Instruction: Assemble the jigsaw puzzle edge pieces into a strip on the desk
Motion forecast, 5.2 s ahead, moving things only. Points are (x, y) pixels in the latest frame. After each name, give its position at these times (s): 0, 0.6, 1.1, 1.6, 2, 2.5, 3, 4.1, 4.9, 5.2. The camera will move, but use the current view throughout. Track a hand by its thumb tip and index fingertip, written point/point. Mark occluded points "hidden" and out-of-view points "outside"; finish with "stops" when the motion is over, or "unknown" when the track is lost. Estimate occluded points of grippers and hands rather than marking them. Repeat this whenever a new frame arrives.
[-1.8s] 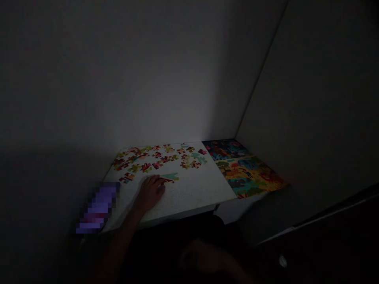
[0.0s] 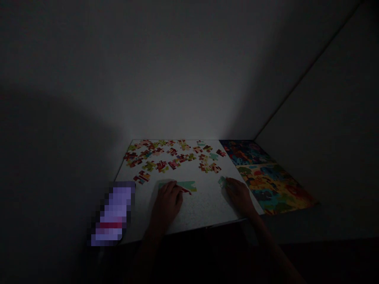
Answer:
mint-green edge piece with cloud: (223, 181) (220, 186) (221, 187) (220, 186) (219, 187) (219, 185) (205, 182) (199, 186) stops
left hand: (181, 193)/(184, 190) (181, 191)/(180, 182) (180, 191)/(181, 183) (180, 192)/(181, 186) (188, 197)/(192, 191) (190, 196)/(192, 192) (189, 198)/(192, 191) (192, 198)/(194, 190) stops
right hand: (228, 187)/(226, 179) (224, 191)/(223, 182) (227, 188)/(224, 181) (222, 190)/(218, 180) (221, 192)/(220, 183) (222, 187)/(224, 184) (205, 181)/(204, 178) (203, 184)/(200, 181) (201, 186)/(200, 182) (201, 186)/(200, 182)

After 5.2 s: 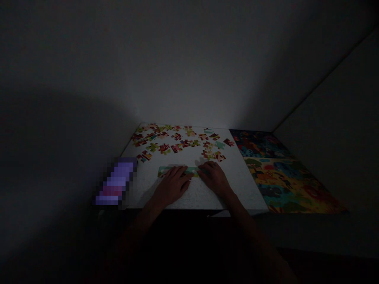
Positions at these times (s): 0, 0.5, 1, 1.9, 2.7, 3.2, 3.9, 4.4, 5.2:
plain mint-green edge piece: (220, 145) (220, 145) (220, 145) (220, 145) (221, 146) (224, 151) (226, 148) (213, 153) (209, 163)
left hand: (188, 181)/(192, 175) (198, 183)/(199, 171) (196, 184)/(194, 170) (192, 151)/(194, 150) (191, 150)/(192, 150) (194, 152)/(195, 151) (201, 166)/(203, 158) (201, 174)/(203, 156) (202, 173)/(204, 162)
right hand: (199, 171)/(198, 168) (200, 170)/(198, 168) (218, 162)/(214, 159) (226, 140)/(224, 140) (221, 150)/(222, 144) (225, 155)/(226, 150) (224, 149)/(226, 147) (216, 153)/(214, 151) (209, 163)/(206, 160)

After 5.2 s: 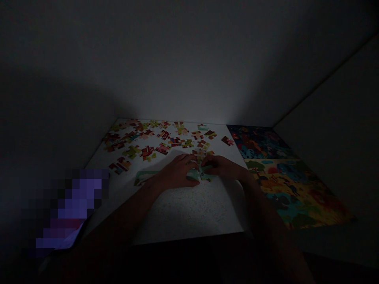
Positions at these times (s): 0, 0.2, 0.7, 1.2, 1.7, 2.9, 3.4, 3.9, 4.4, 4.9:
left hand: (196, 184)/(199, 169) (197, 184)/(199, 167) (196, 182)/(196, 168) (197, 182)/(197, 167) (197, 182)/(198, 167) (196, 179)/(196, 169) (193, 170)/(195, 168) (179, 156)/(184, 156) (181, 159)/(184, 160) (184, 163)/(187, 162)
right hand: (205, 172)/(202, 167) (204, 175)/(201, 168) (201, 174)/(200, 168) (201, 175)/(200, 168) (200, 175)/(199, 169) (210, 171)/(204, 163) (223, 161)/(218, 158) (220, 146)/(216, 143) (218, 148)/(213, 146) (217, 148)/(212, 147)

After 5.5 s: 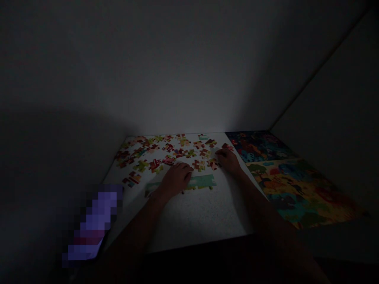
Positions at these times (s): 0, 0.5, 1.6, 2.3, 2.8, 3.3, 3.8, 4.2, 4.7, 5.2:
mint-green and red corner piece: (203, 137) (203, 137) (203, 137) (203, 137) (204, 137) (206, 137) (223, 144) (230, 157) (228, 163) (227, 170)
red and cream puzzle piece: (213, 164) (213, 164) (207, 160) (207, 155) stops
left hand: (190, 173)/(194, 172) (159, 196)/(168, 188) (165, 195)/(170, 185) (169, 193)/(167, 179) (169, 191)/(166, 179) (168, 191)/(166, 179) (168, 190)/(166, 178) (167, 190)/(166, 178) (171, 193)/(175, 185) (213, 180)/(216, 171)
right hand: (220, 155)/(216, 154) (218, 164)/(215, 161) (199, 168)/(199, 162) (201, 139)/(207, 136) unknown

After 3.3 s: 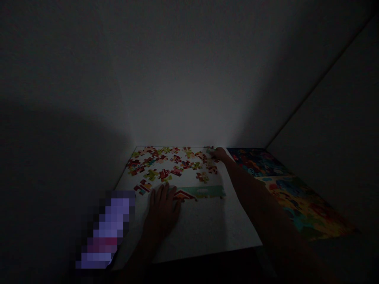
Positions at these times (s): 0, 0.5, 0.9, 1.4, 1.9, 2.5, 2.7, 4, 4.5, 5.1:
mint-green and red corner piece: (210, 151) (227, 158) (233, 170) (233, 176) (232, 183) (229, 189) (228, 189) (226, 188) (225, 187) (229, 187)
left hand: (178, 200)/(175, 188) (177, 199)/(175, 188) (177, 199)/(175, 188) (181, 202)/(184, 194) (219, 191)/(221, 183) (222, 195)/(222, 187) (222, 195)/(222, 187) (223, 195)/(222, 190) stops
right hand: (208, 150)/(211, 152) (227, 155)/(228, 156) (232, 165)/(231, 165) unknown

